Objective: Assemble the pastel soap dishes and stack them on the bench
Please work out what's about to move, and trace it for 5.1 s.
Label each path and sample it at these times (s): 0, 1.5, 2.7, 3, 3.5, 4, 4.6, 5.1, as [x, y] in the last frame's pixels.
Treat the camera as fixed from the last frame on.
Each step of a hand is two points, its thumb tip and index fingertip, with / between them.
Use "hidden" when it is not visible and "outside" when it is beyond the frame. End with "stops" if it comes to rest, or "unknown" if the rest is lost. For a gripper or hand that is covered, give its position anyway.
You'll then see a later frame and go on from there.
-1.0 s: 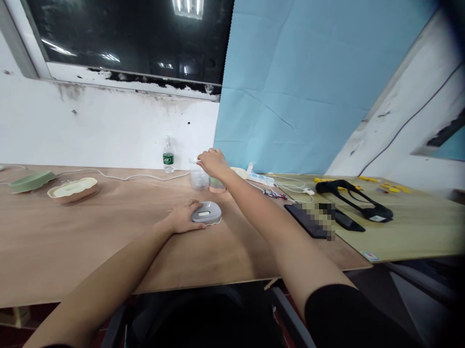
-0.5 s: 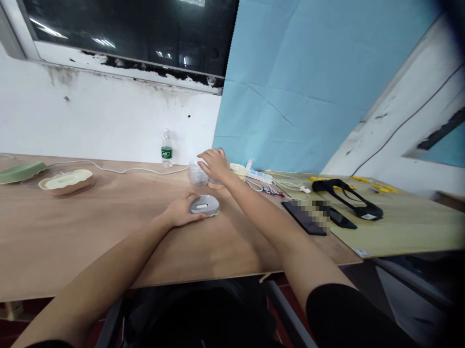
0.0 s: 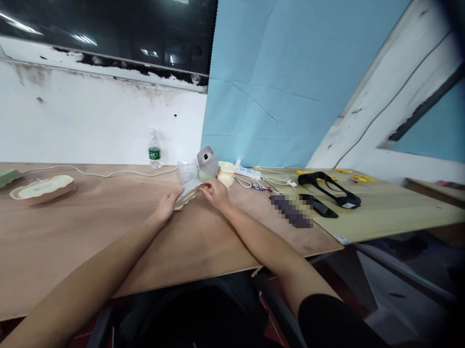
grey slotted soap dish insert: [188, 191] [193, 198] [214, 205] stops
cream soap dish base: [189, 198] [226, 174] [228, 164] stops
green slotted soap dish insert: [7, 178] [7, 178] [16, 191] [105, 195] [136, 190] [138, 199] stops
pink slotted soap dish insert: [46, 197] [46, 197] [46, 197] [171, 186] [187, 196] [190, 197] [193, 196] [198, 192]
cream soap dish base: [43, 187] [43, 187] [43, 187] [171, 180] [188, 187] [189, 187] hidden hidden
clear plastic lid with sticker: hidden hidden [63, 194] [138, 204] [163, 201] stops
left hand: [183, 188]/[187, 197] [178, 187]/[185, 195] [73, 198]/[54, 204] [142, 219]/[130, 214] [168, 215]/[159, 205] [197, 210]/[186, 187] [194, 207]/[181, 180] [197, 208]/[188, 177]
right hand: [202, 189]/[203, 185] [231, 168]/[230, 169] [143, 213]/[145, 208] [146, 201]/[150, 185] [194, 195]/[193, 187] [198, 202]/[197, 196] [201, 196]/[203, 195] [211, 191]/[210, 194]

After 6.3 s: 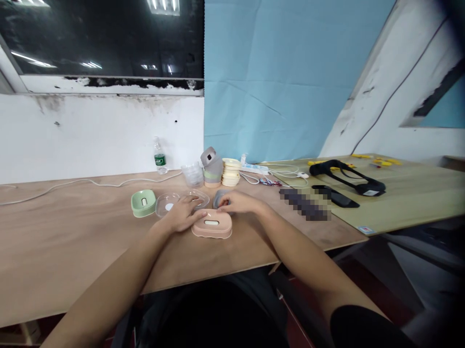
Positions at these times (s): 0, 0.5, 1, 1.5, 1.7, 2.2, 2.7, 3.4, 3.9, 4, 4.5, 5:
grey slotted soap dish insert: [221, 202] [221, 200] [211, 191] stops
green slotted soap dish insert: [143, 202] [143, 202] [143, 202] [143, 202] [143, 202] [143, 202] [143, 202] [155, 197] [163, 194] [173, 202] [179, 210] [173, 208]
pink slotted soap dish insert: [212, 223] [212, 223] [212, 223] [212, 223] [212, 223] [212, 223] [212, 223] [212, 224] [210, 213] [211, 211] stops
cream soap dish base: [212, 237] [212, 237] [212, 237] [212, 237] [212, 237] [212, 237] [212, 237] [212, 238] [208, 226] [209, 224] stops
clear plastic lid with sticker: [168, 205] [168, 205] [168, 205] [168, 205] [168, 205] [173, 202] [176, 186] stops
clear plastic lid with sticker: [197, 200] [194, 203] [194, 204] [194, 194] [168, 195] [173, 198] [176, 182] stops
left hand: [205, 214]/[205, 202] [201, 210]/[197, 214] [195, 210]/[194, 213] [189, 195]/[190, 198] [171, 193]/[171, 195] [169, 210]/[166, 206] [173, 190]/[170, 182] unknown

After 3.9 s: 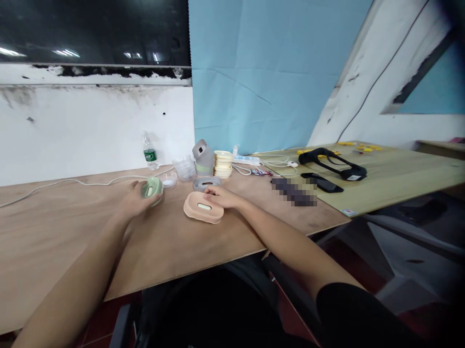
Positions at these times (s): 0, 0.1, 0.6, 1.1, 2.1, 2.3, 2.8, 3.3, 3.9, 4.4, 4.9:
green slotted soap dish insert: [152, 189] [163, 198] [169, 205] [164, 203] [169, 196] [169, 195] [172, 197] [174, 199] [175, 188] [174, 184] [159, 179]
pink slotted soap dish insert: [203, 206] [204, 204] [205, 200] [207, 203] [204, 196] [211, 179] [200, 181] stops
cream soap dish base: hidden hidden [173, 214] [168, 215] hidden hidden hidden hidden [185, 185] [187, 180] [189, 206]
left hand: [159, 195]/[147, 182] [168, 205]/[160, 187] [172, 218]/[167, 191] [171, 211]/[163, 193] [174, 194]/[163, 184] [174, 193]/[164, 184] [177, 196]/[169, 186] [180, 199]/[171, 186] [181, 196]/[167, 177] [180, 195]/[161, 174] [164, 184]/[145, 173]
right hand: [202, 197]/[204, 199] [203, 193]/[205, 196] [202, 194]/[205, 196] [203, 196]/[208, 192] [204, 185]/[206, 193] [217, 171]/[217, 172] [207, 184]/[201, 176] [209, 185]/[201, 183] [189, 195]/[188, 192] [195, 192]/[196, 196] [196, 212]/[201, 213]

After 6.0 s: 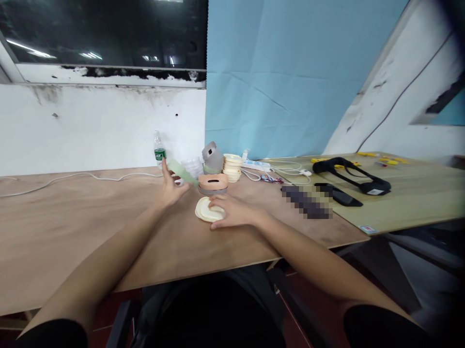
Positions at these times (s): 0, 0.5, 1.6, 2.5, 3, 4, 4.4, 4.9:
green slotted soap dish insert: [182, 173] [215, 175] [214, 179] stops
cream soap dish base: [208, 215] [212, 214] [242, 195] stops
cream soap dish base: [210, 208] [213, 209] [254, 188] [253, 191] [254, 191] [253, 174] [198, 206] [198, 211]
left hand: [192, 184]/[166, 159] [220, 182]/[201, 166] [156, 188]/[145, 182] [153, 197]/[143, 197] [153, 197]/[144, 197] [156, 188]/[138, 177] [183, 198]/[184, 188] [192, 213]/[193, 204]
right hand: [214, 229]/[208, 210] [217, 226]/[207, 206] [250, 170]/[251, 161] [258, 182]/[258, 183] [262, 183]/[260, 182] [260, 165]/[258, 171] [209, 206]/[212, 202] [219, 191]/[217, 186]

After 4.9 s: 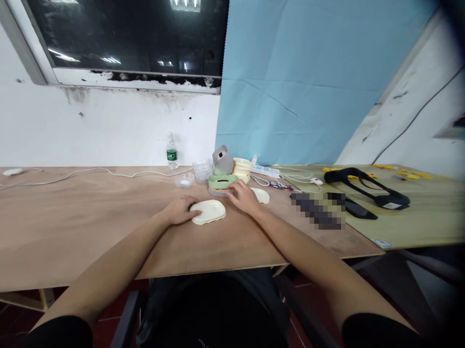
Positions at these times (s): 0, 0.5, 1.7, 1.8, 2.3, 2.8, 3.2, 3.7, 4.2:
green slotted soap dish insert: [222, 181] [223, 181] [221, 181] [222, 182] [215, 180] [209, 195] [207, 204] [207, 208] [207, 211]
left hand: [202, 212]/[203, 204] [202, 212]/[202, 204] [199, 213]/[202, 205] [196, 212]/[202, 204] [198, 201]/[191, 178] [191, 190]/[187, 201] [195, 200]/[185, 211] [197, 205]/[183, 212] [198, 208]/[184, 213]
right hand: [228, 193]/[227, 188] [229, 192]/[227, 185] [233, 189]/[234, 179] [234, 189]/[234, 179] [231, 188]/[231, 176] [222, 185]/[217, 190] [213, 196]/[218, 203] [211, 198]/[218, 206] [212, 200]/[217, 206]

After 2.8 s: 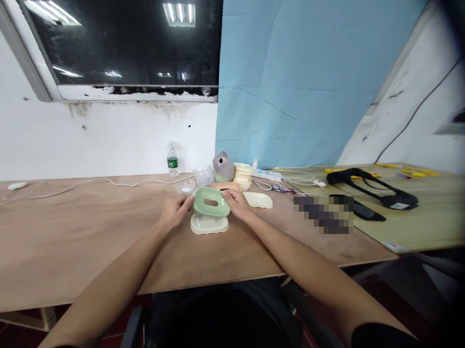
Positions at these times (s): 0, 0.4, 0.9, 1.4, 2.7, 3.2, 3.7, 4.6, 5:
green slotted soap dish insert: [211, 203] [210, 212] [210, 216] stops
clear plastic lid with sticker: [186, 186] [186, 186] [186, 186] [186, 186] [187, 187] [205, 194] [207, 204] [208, 211] [208, 210]
left hand: [193, 198]/[189, 210] [197, 209]/[187, 220] [199, 214]/[185, 221] [200, 217]/[186, 222] [181, 189]/[178, 191] [191, 191]/[191, 184] [197, 198]/[198, 201] [198, 205]/[199, 209] [199, 205]/[200, 209]
right hand: [223, 192]/[219, 198] [215, 203]/[220, 210] [213, 206]/[220, 213] [214, 208]/[220, 214] [217, 204]/[216, 203] [224, 196]/[222, 207] [222, 198]/[230, 214] [220, 208]/[232, 221] [220, 210]/[231, 219]

